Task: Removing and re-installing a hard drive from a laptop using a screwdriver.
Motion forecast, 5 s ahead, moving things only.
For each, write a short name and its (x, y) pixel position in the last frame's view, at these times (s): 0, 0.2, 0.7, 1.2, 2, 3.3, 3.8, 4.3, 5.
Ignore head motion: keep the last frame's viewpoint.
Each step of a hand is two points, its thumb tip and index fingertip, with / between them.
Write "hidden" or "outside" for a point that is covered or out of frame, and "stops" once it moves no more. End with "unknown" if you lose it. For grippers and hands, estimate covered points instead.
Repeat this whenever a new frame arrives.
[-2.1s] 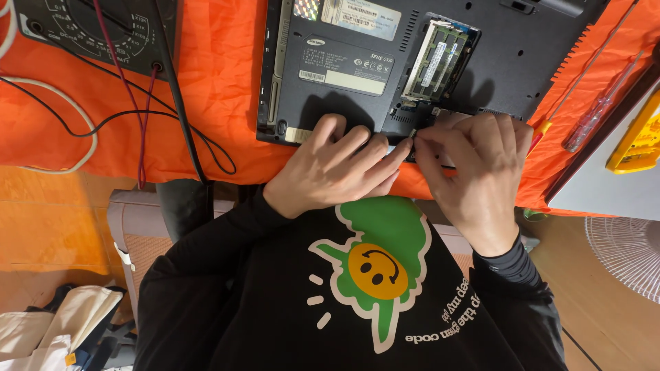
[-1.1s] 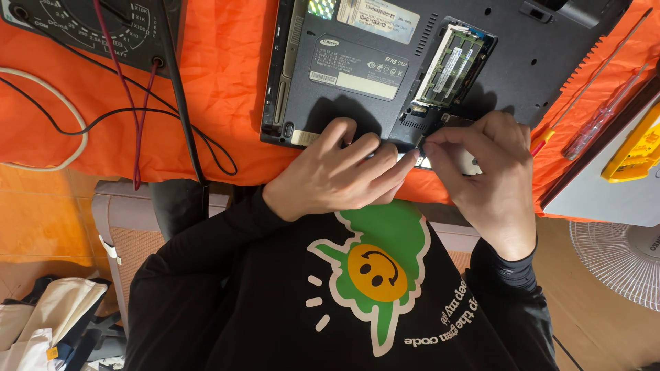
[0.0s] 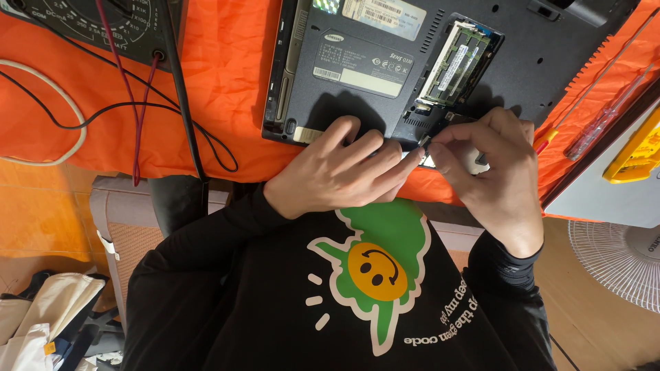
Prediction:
left hand: (403, 175)/(417, 146) (403, 175)/(416, 145) (403, 175)/(415, 143) (403, 173)/(416, 145) (404, 173)/(409, 146) (399, 166)/(410, 146) (401, 172)/(405, 158) stops

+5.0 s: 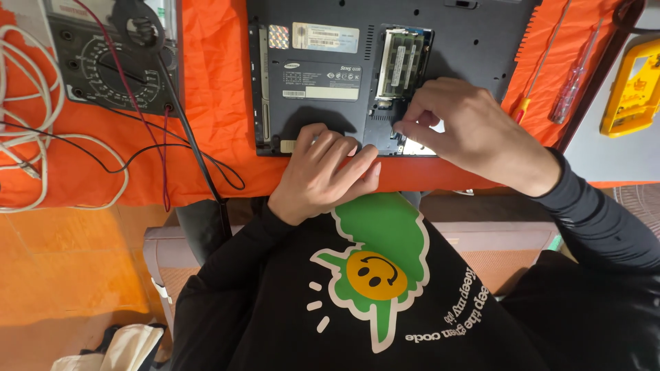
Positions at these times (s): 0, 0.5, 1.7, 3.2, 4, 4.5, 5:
small black hard drive cable connector: (399, 137) (400, 136) (388, 120) stops
left hand: (372, 162)/(370, 149) (372, 162)/(370, 148) (380, 170)/(393, 148) (391, 171)/(395, 153) outside outside outside
right hand: (402, 130)/(415, 121) (401, 128)/(411, 120) (436, 139)/(448, 132) (507, 115)/(524, 99) outside outside outside

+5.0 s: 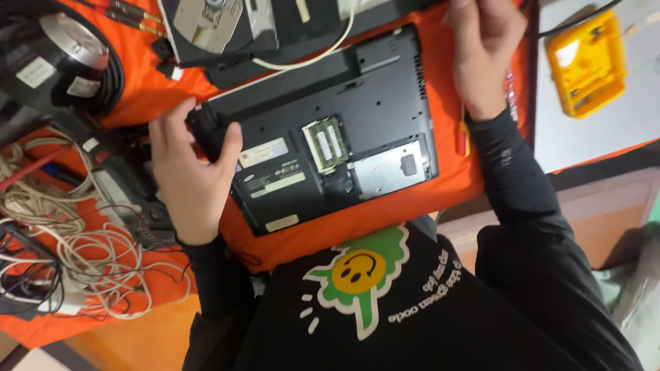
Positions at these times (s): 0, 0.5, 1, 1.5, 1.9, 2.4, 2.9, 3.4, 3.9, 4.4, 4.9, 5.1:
long screwdriver with yellow and red handle: (463, 129) (463, 129) (463, 129) (463, 129) (463, 129) (463, 129) (463, 129) (463, 129) (462, 124) (637, 170) outside outside
left hand: (233, 129)/(194, 107) (235, 136)/(199, 115) (188, 126)/(195, 137) (211, 130)/(208, 131) (216, 132)/(210, 134) (223, 135)/(215, 126) (202, 120)/(207, 110) (197, 116)/(202, 107) (203, 115)/(208, 106) (200, 117)/(195, 99) (238, 156)/(212, 135) (277, 157)/(226, 132)
right hand: (463, 3)/(455, 4) (445, 19)/(434, 15) (455, 47)/(433, 36) (416, 74)/(410, 44) (426, 59)/(419, 37) (417, 66)/(426, 23) (459, 118)/(486, 82) (469, 159)/(490, 132) (480, 158)/(494, 148) outside outside outside

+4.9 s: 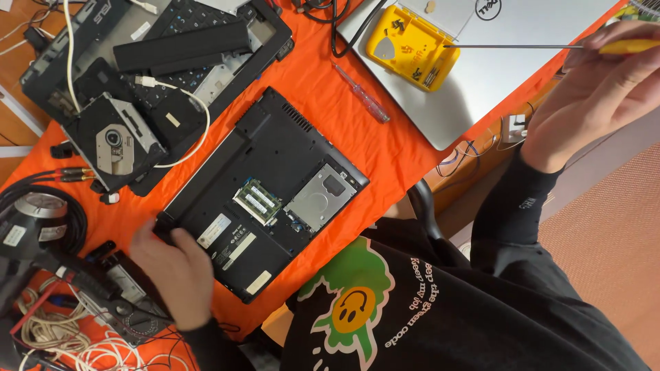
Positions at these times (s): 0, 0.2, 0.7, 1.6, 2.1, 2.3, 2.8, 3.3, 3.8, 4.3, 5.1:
long screwdriver with yellow and red handle: (562, 46) (550, 54) (538, 32) (534, 33) (533, 25) (531, 18) (520, 3) outside (526, 15) (527, 24) (527, 18)
left hand: (176, 230)/(151, 223) (208, 219)/(161, 216) (214, 213)/(165, 213) (246, 222)/(198, 220) (251, 221)/(204, 214) (256, 225)/(209, 216) (251, 224)/(214, 214) (344, 221)/(291, 184) (342, 215)/(292, 182) (343, 213)/(295, 179) (345, 212)/(296, 178)
right hand: (650, 63)/(622, 46) (635, 56)/(621, 30) (620, 27)/(595, 20) (615, 37)/(598, 13) (612, 11)/(585, 1) (605, 8)/outside outside outside outside (605, 0)/(576, 2) outside

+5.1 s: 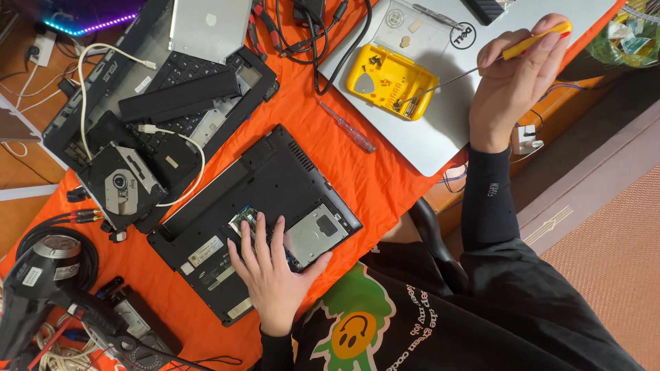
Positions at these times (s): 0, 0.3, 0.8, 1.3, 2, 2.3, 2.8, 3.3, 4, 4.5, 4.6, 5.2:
long screwdriver with yellow and red handle: (487, 65) (485, 62) (481, 48) (470, 42) (390, 94) (379, 120) (385, 146) (387, 151) (387, 154) (386, 158) (385, 159) (386, 168)
left hand: (327, 251)/(278, 219) (326, 249)/(277, 220) (333, 260)/(279, 226) (329, 264)/(276, 226) (320, 259)/(264, 226) (322, 249)/(266, 219) stops
right hand: (555, 39)/(531, 41) (558, 35)/(528, 43) (539, 35)/(515, 48) (535, 18)/(511, 27) (450, 63)/(427, 62) (435, 86)/(410, 82) (433, 118)/(412, 115) (431, 123)/(414, 126) (429, 125)/(415, 129) (431, 133)/(416, 133) (430, 139)/(416, 135) (433, 149)/(417, 147)

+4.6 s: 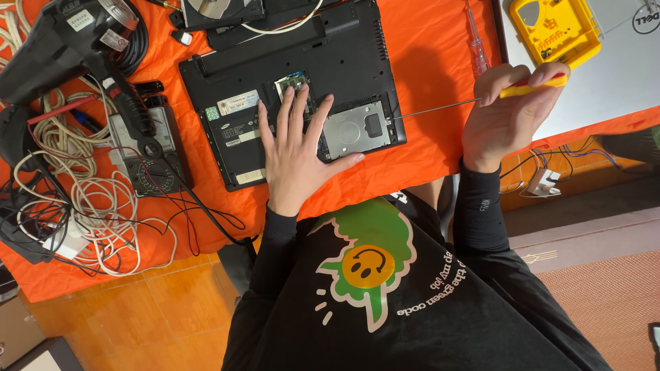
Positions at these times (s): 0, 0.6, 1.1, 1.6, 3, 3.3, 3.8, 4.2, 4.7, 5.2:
long screwdriver with yellow and red handle: (480, 99) (480, 105) (470, 113) (465, 117) (441, 130) (439, 132) (434, 137) (429, 142) (429, 143) (422, 137)
right hand: (549, 93)/(528, 88) (553, 101)/(527, 97) (530, 119)/(517, 102) (516, 126)/(509, 105) (465, 150)/(467, 124) (461, 154)/(463, 128) (448, 161)/(451, 137) (434, 163)/(440, 152) (434, 165)/(439, 151) (419, 152)/(432, 126)

